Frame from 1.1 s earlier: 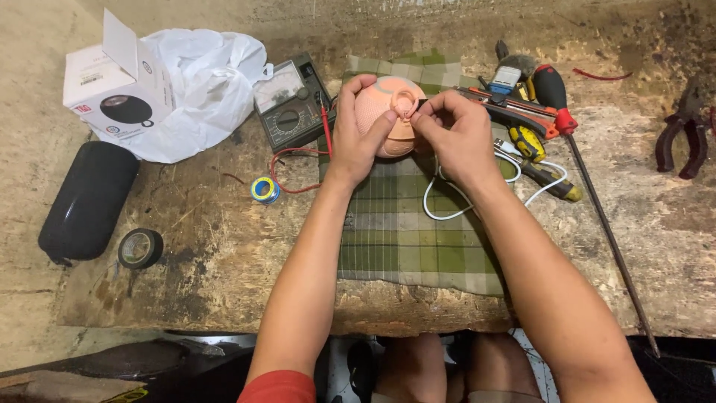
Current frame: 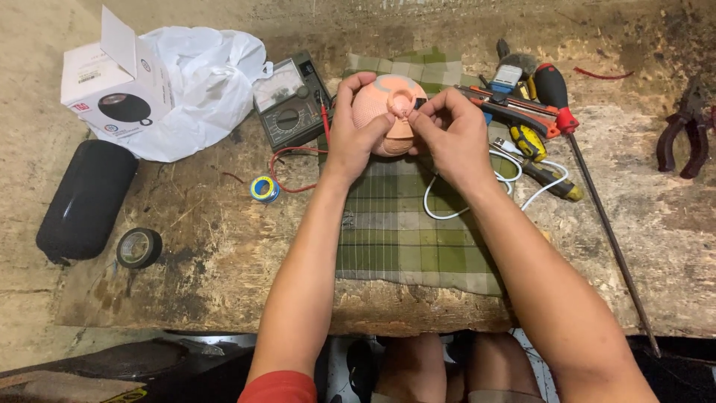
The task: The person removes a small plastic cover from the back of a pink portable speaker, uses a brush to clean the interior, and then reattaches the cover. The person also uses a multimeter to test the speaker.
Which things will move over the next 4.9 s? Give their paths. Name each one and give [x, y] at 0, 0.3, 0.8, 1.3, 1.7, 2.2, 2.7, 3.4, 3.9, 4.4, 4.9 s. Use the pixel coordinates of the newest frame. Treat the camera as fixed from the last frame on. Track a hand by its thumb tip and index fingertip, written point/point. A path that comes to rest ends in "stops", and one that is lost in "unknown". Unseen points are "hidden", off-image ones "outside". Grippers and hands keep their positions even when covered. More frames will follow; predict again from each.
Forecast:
left hand: [389, 118]/[372, 80] [398, 118]/[371, 79] [399, 123]/[369, 78] [395, 117]/[369, 77] [389, 115]/[367, 77] [397, 121]/[367, 78] [378, 101]/[362, 75] [394, 114]/[366, 77] [393, 111]/[368, 73] stops
right hand: [407, 110]/[423, 120] [414, 106]/[421, 113] [417, 108]/[421, 84] [414, 106]/[420, 87] [402, 117]/[421, 90] [408, 106]/[421, 90] [409, 106]/[415, 81] [404, 109]/[414, 79] [412, 102]/[423, 78] stops

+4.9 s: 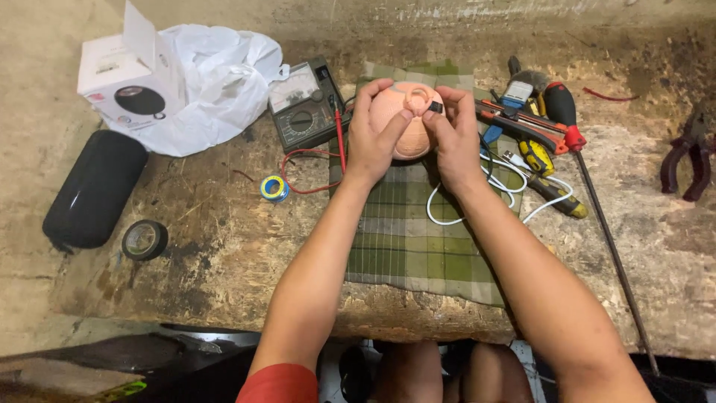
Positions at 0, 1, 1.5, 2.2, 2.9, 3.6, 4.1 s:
round pink portable speaker: [406, 119] [410, 123] [403, 114] [431, 121] [377, 98] [410, 109] [416, 121]
left hand: [410, 115]/[390, 82] [422, 131]/[393, 84] [378, 91]/[383, 87] [443, 139]/[412, 80] [349, 85]/[349, 70] [377, 103]/[382, 74] [414, 98]/[399, 82]
right hand: [427, 117]/[440, 92] [431, 116]/[441, 93] [415, 120]/[426, 78] [475, 88]/[452, 98] [381, 150]/[391, 91] [415, 120]/[443, 68] [437, 103]/[446, 76]

